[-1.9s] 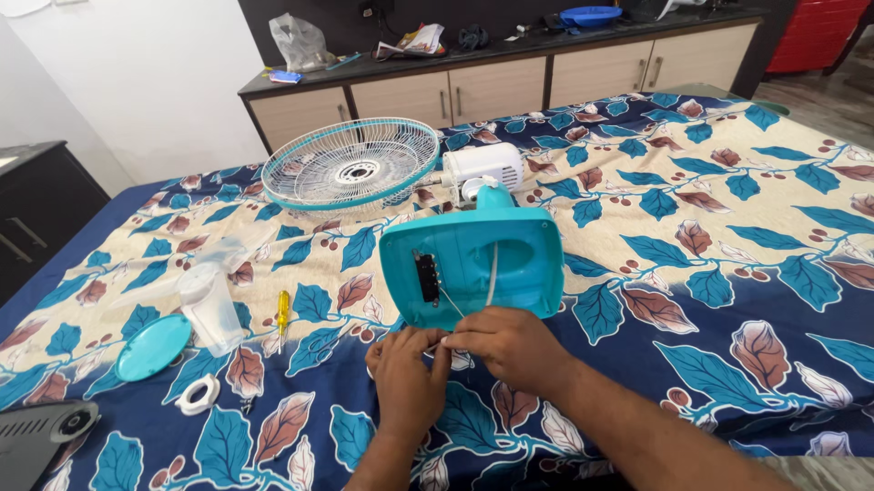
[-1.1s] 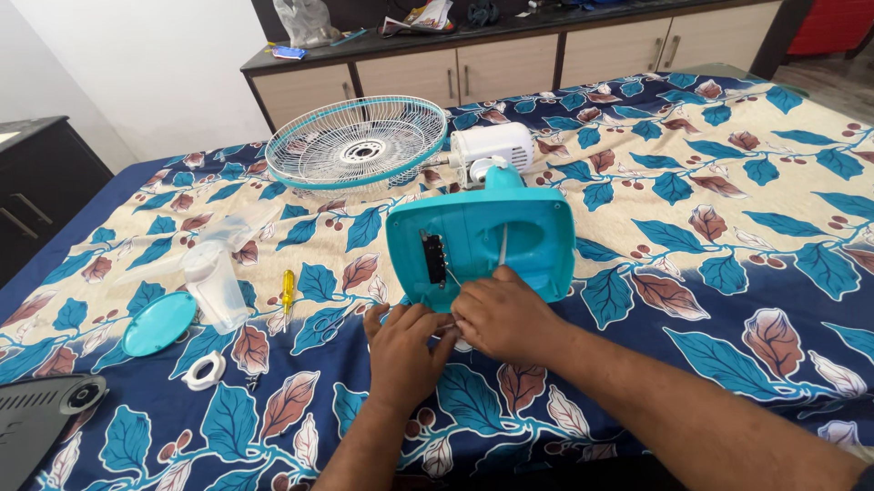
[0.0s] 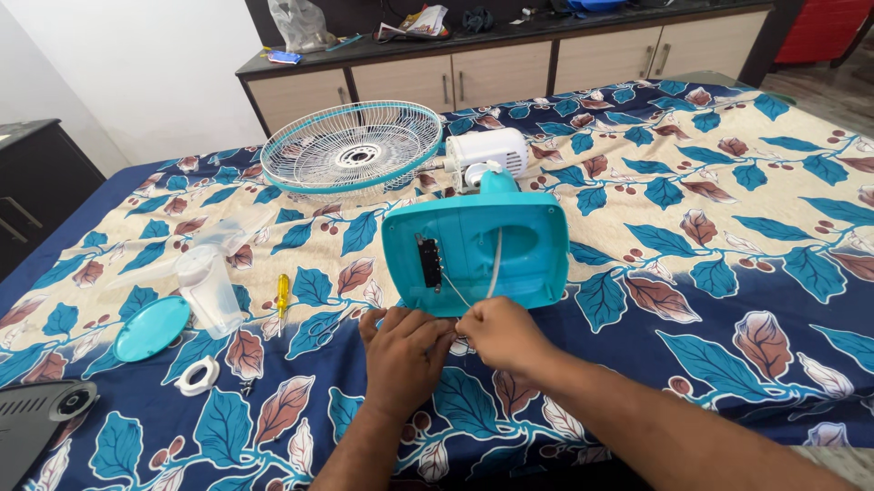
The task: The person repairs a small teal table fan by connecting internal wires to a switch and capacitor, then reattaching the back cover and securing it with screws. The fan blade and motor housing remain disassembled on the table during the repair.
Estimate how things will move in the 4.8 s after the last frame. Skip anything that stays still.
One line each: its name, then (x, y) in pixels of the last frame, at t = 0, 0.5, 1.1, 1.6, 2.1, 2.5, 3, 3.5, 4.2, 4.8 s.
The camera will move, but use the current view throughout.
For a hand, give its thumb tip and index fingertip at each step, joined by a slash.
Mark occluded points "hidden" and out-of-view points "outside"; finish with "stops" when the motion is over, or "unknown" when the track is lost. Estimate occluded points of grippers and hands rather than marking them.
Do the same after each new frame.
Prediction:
left hand: (454, 332)/(451, 329) (454, 337)/(451, 332) (454, 336)/(449, 332) (456, 335)/(451, 333) (452, 334)/(451, 332) (455, 334)/(450, 328) (459, 338)/(455, 334) (458, 348)/(445, 309) (273, 354)/(251, 329) (227, 362)/(210, 342)
right hand: (459, 327)/(466, 342) (472, 342)/(462, 333) (472, 338)/(463, 321) (461, 326)/(458, 340) (460, 335)/(467, 331) (478, 320)/(477, 317) (463, 338)/(470, 334) (519, 287)/(504, 308) (513, 287)/(504, 311) (507, 287)/(499, 309)

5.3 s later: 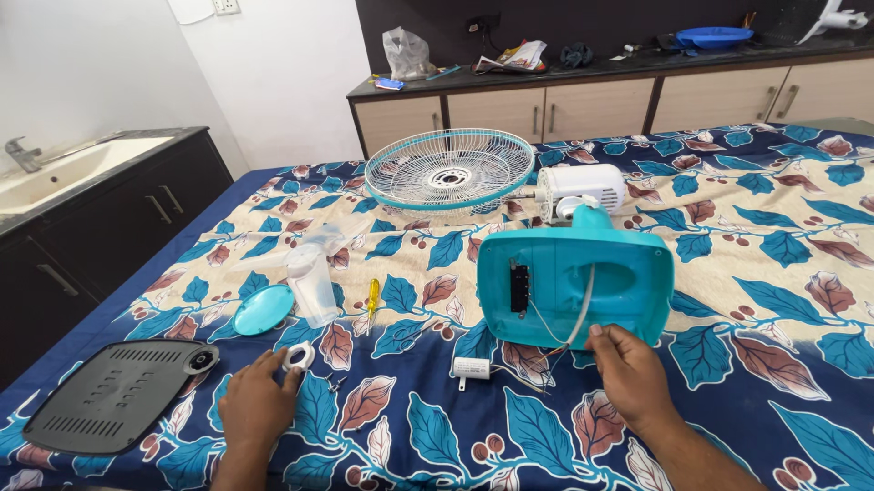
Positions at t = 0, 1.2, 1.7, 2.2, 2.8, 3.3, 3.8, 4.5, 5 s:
white cylindrical capacitor: (471, 368) (471, 368) (474, 369) (477, 370) (522, 329) (563, 305) (567, 299) (600, 321) (598, 323)
thin fan wires: (560, 351) (558, 355) (556, 360) (561, 355) (580, 323) (609, 308) (616, 306) (608, 352) (627, 307)
left hand: (298, 369)/(281, 347) (412, 384)/(410, 373) (555, 380)/(543, 383) (494, 387)/(496, 349) (546, 333)/(522, 317) (574, 320)/(566, 298) (579, 314)/(564, 284) (596, 335)/(613, 327) (604, 333)/(583, 290)
right hand: (596, 329)/(586, 353) (562, 363)/(577, 368) (552, 382)/(557, 374) (623, 342)/(607, 343) (628, 336)/(609, 342) (644, 335)/(625, 336) (650, 331)/(633, 330) (626, 329)/(618, 327) (624, 337)/(628, 336)

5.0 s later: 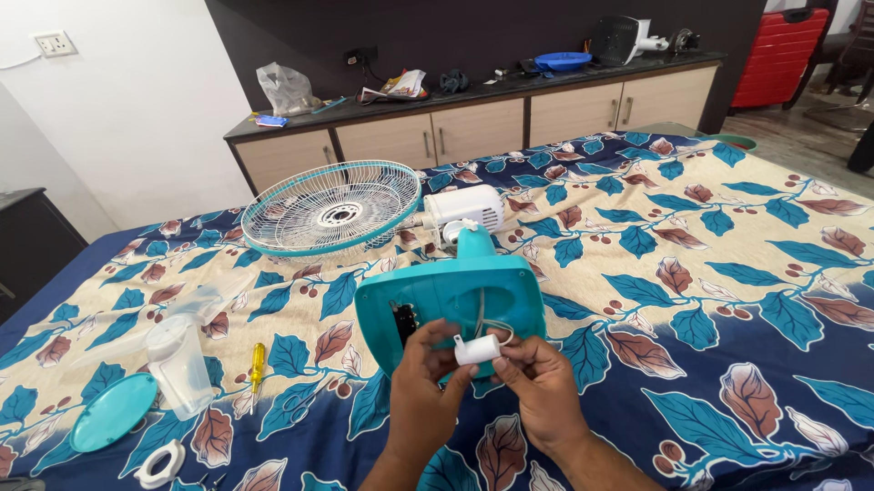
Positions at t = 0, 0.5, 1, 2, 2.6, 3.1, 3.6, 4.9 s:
white cylindrical capacitor: (478, 351) (473, 330) (467, 320) (459, 322) (466, 316) (466, 318) (464, 317) (455, 321)
thin fan wires: (498, 330) (491, 337) (480, 336) hidden hidden hidden (451, 375) (451, 375)
left hand: (474, 367)/(449, 326) (465, 342)/(459, 316) (464, 332)/(452, 315) (463, 329)/(453, 315) (459, 329)/(447, 312) (454, 329)/(448, 312) (458, 329)/(448, 310) (285, 360)/(272, 356)
right hand: (501, 361)/(504, 359) (499, 349)/(498, 342) (494, 354)/(486, 344) (458, 317)/(462, 312) (453, 309)/(461, 305) (453, 326)/(459, 300) (471, 332)/(460, 315) (461, 337)/(450, 312)

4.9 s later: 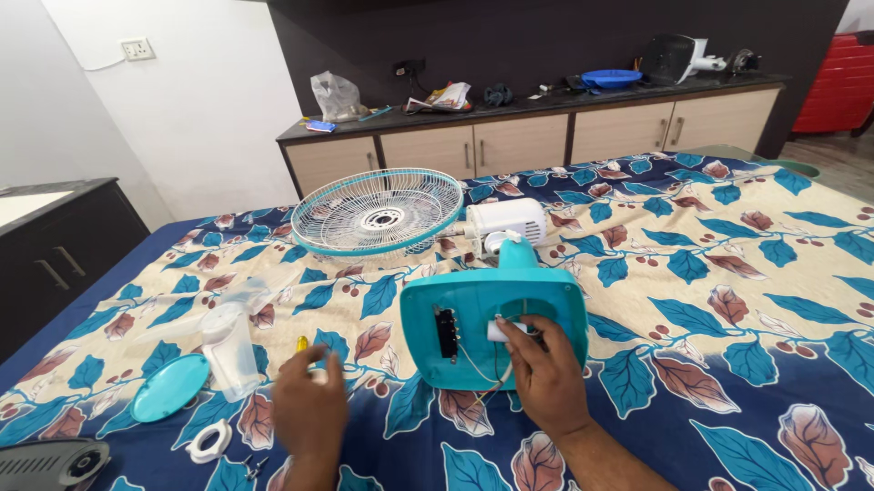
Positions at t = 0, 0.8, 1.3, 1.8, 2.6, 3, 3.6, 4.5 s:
yellow screwdriver: (303, 345) (305, 364) hidden hidden (490, 348) (490, 352) stops
left hand: (333, 352)/(320, 347) (265, 374)/(261, 365) (374, 372)/(357, 356) (381, 374)/(381, 372) (488, 367)/(484, 341) (490, 360)/(484, 341) (490, 353)/(491, 338) (498, 357)/(486, 358)
right hand: (508, 347)/(500, 321) (508, 345)/(500, 320) (508, 344)/(500, 319) (507, 346)/(499, 320) (511, 347)/(503, 322) (512, 346)/(504, 322) (510, 346)/(504, 321) (503, 338)/(487, 359)

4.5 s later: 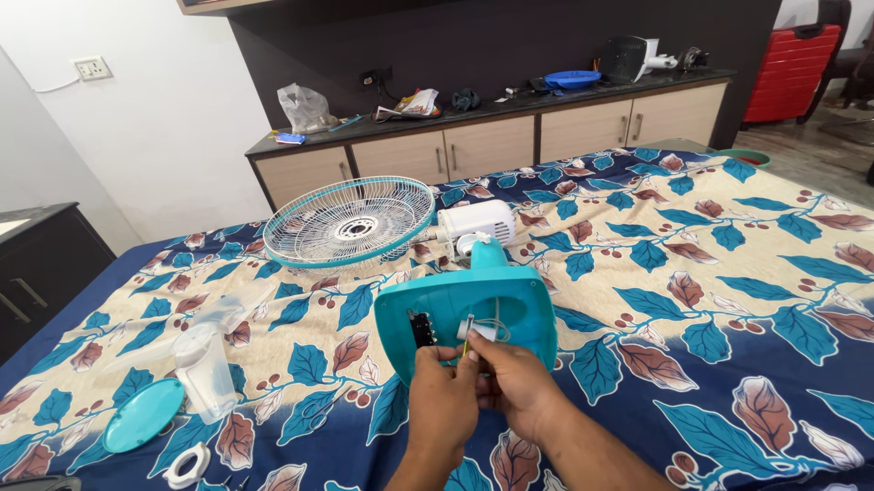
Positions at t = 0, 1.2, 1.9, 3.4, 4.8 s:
yellow screwdriver: (466, 352) (453, 373) (452, 366) (457, 367) (461, 349)
left hand: (472, 354)/(461, 356) (465, 386)/(433, 339) (455, 379)/(446, 376) (464, 382)/(453, 379) (452, 358)/(477, 369)
right hand: (476, 335)/(462, 357) (455, 348)/(456, 364) (471, 339)/(453, 346) (473, 342)/(456, 349) (517, 312)/(557, 266)

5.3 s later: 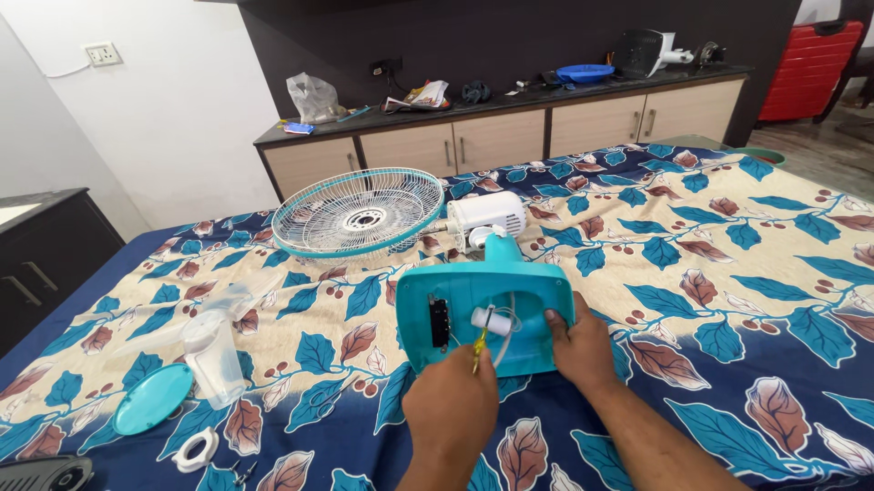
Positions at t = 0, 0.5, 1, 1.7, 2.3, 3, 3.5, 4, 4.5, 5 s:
yellow screwdriver: (479, 346) (485, 357) (480, 345) (362, 361) (382, 360) (355, 353) (316, 394) (314, 410) stops
thin fan wires: (483, 371) (483, 371) (483, 371) (483, 371) (483, 371) (483, 371) (476, 374) (466, 367) (468, 374) (477, 380)
left hand: (483, 358)/(473, 368) (470, 351)/(505, 363) (484, 356)/(469, 348) (378, 362)/(380, 359) (400, 357)/(401, 362) (366, 361)/(364, 369) (327, 394)/(297, 390) (458, 372)/(452, 358) (455, 376)/(463, 382) (473, 391)/(474, 392)
right hand: (547, 311)/(555, 300) (548, 309)/(555, 300) (547, 311)/(556, 301) (511, 343)/(578, 285) (515, 324)/(558, 288) (507, 365)/(506, 357) (490, 381)/(484, 367) (473, 378)/(475, 369) (475, 378)/(478, 372) (478, 368)/(485, 363)

